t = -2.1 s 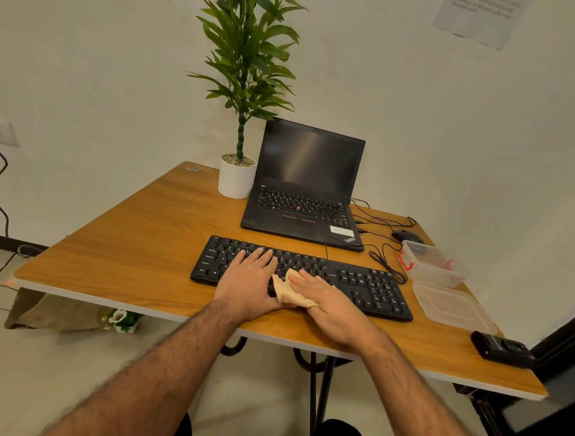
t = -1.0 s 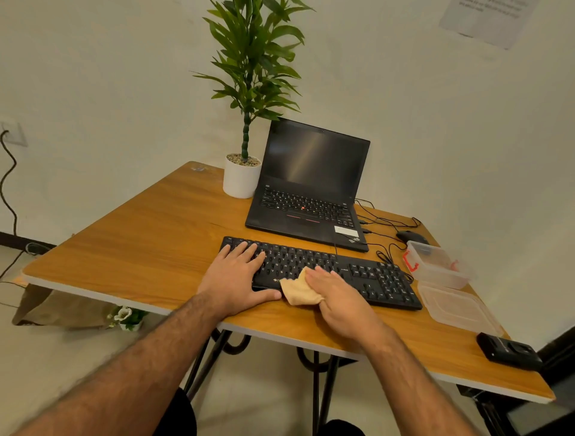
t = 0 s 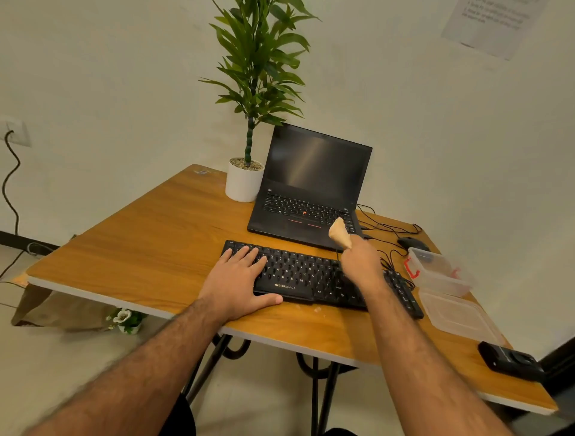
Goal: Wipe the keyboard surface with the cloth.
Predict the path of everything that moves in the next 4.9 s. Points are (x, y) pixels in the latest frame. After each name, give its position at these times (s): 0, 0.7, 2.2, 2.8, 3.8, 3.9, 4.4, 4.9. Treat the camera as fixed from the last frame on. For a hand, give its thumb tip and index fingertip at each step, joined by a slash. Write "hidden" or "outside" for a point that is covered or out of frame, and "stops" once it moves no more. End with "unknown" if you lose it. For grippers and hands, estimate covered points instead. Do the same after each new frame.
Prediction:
beige cloth: (341, 234) (297, 252) (299, 245) (276, 248) (279, 258) (277, 258) (280, 268) (281, 274)
right hand: (349, 253)/(346, 240) (304, 257)/(302, 252) (301, 241)/(300, 252) (284, 254)/(279, 240) (284, 266)/(278, 250) (280, 266)/(274, 249) (286, 279)/(278, 259) (285, 285)/(278, 262)

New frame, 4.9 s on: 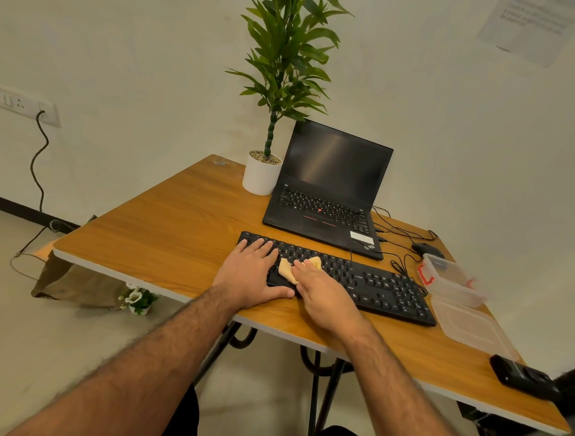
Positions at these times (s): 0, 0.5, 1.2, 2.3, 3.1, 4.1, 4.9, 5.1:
beige cloth: (295, 269) (293, 276) (290, 256) (280, 267) (301, 262) (288, 242) (266, 238) (275, 238)
left hand: (295, 290)/(278, 245) (294, 294)/(278, 245) (284, 287)/(261, 235) stops
right hand: (298, 280)/(292, 256) (298, 294)/(288, 266) (293, 266)/(290, 248) (294, 277)/(277, 252) (320, 265)/(302, 249) (292, 243)/(294, 246) (269, 239)/(266, 230) (287, 240)/(282, 231)

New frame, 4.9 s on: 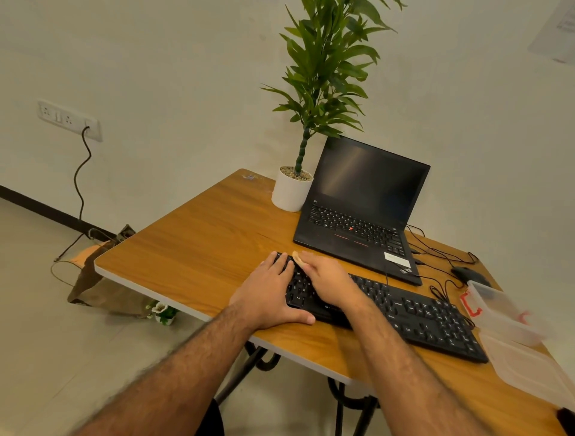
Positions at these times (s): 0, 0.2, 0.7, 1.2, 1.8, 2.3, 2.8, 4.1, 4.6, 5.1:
beige cloth: (298, 259) (307, 259) (303, 258) (302, 260) (302, 260) (303, 261) (302, 266) (301, 283) (297, 270) (294, 290)
left hand: (315, 317)/(292, 255) (317, 316)/(293, 255) (314, 312)/(288, 252) (307, 314)/(278, 248) (309, 311)/(276, 248) (308, 310)/(276, 250) stops
right hand: (303, 261)/(298, 250) (321, 262)/(315, 251) (305, 261)/(303, 251) (309, 262)/(307, 250) (312, 261)/(301, 248) (304, 269)/(292, 256) (309, 273)/(298, 257) (309, 292)/(293, 274) (302, 279)/(294, 266) (303, 302)/(286, 282)

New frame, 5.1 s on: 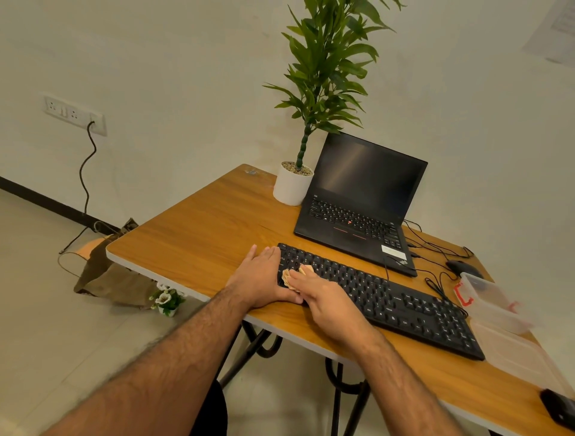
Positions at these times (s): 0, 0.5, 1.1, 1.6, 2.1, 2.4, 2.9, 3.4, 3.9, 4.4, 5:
beige cloth: (295, 277) (334, 262) (297, 243) (275, 243) (278, 245) (280, 247) (284, 254) (283, 259) (289, 258) (289, 262) (305, 237)
left hand: (305, 298)/(279, 244) (301, 299)/(277, 248) (302, 292)/(278, 243) (301, 292)/(281, 245) (301, 292)/(282, 240) (301, 293)/(281, 242) (301, 293)/(284, 244) (296, 289)/(279, 250) (292, 289)/(282, 252) (287, 284)/(279, 253) (294, 291)/(277, 253)
right hand: (303, 288)/(287, 270) (341, 257)/(331, 246) (305, 244)/(299, 240) (283, 246)/(272, 242) (290, 249)/(272, 240) (291, 251)/(279, 239) (297, 266)/(278, 247) (291, 275)/(277, 251) (288, 280)/(273, 252) (289, 282)/(268, 259) (312, 245)/(302, 235)

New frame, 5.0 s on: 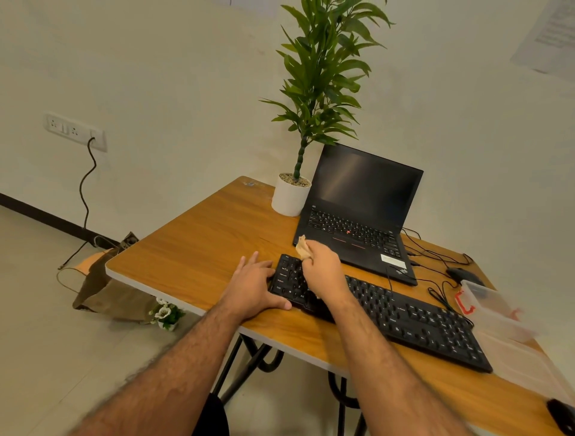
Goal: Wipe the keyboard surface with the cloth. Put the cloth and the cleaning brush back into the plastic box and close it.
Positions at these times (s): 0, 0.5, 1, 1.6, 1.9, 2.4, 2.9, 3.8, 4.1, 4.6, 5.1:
beige cloth: (304, 249) (276, 265) (286, 273) (309, 299) (321, 300) (380, 306) (464, 336) (565, 396) (562, 396) (566, 395) (554, 395)
left hand: (294, 304)/(276, 265) (287, 294)/(277, 272) (278, 290)/(268, 262) (292, 297)/(272, 260) (295, 297)/(273, 260) (314, 285)/(306, 264) (426, 321)/(417, 325) (485, 343)/(477, 331) (469, 336)/(470, 343) (470, 377)/(468, 345) (475, 362)/(481, 352)
right hand: (311, 256)/(301, 246) (286, 279)/(267, 263) (283, 295)/(261, 291) (318, 304)/(296, 292) (329, 311)/(307, 288) (371, 302)/(356, 286) (427, 309)/(431, 299) (523, 352)/(515, 336) (518, 360)/(511, 344) (523, 375)/(524, 356) (519, 367)/(513, 353)

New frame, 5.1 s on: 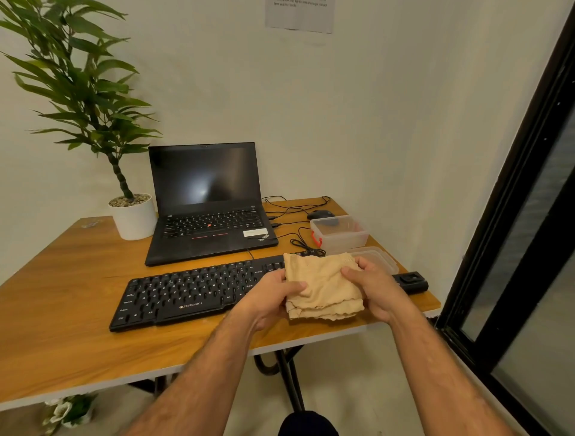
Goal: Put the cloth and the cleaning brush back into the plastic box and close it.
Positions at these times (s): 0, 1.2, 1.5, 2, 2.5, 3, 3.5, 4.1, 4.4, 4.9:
beige cloth: (323, 286) (356, 304) (353, 305) (340, 306) stops
black external keyboard: (219, 288) (219, 288) (219, 288) (219, 288) (222, 288) (206, 280) (208, 272) (209, 270) (210, 270) (221, 274)
left hand: (307, 285)/(313, 275) (332, 300)/(325, 283) (345, 298)/(340, 286) (315, 291)/(312, 269) (207, 305)/(174, 277) (181, 303)/(149, 279) (183, 294)/(153, 270) (182, 291)/(154, 268) (182, 291)/(153, 268) (232, 284)/(223, 267)
right hand: (338, 271)/(334, 262) (379, 286)/(373, 270) (356, 282)/(352, 287) (326, 277)/(325, 267) (276, 287)/(305, 272) (258, 287)/(291, 260) (256, 280)/(291, 252) (256, 279)/(290, 249) (255, 278)/(286, 248) (281, 268)/(298, 247)

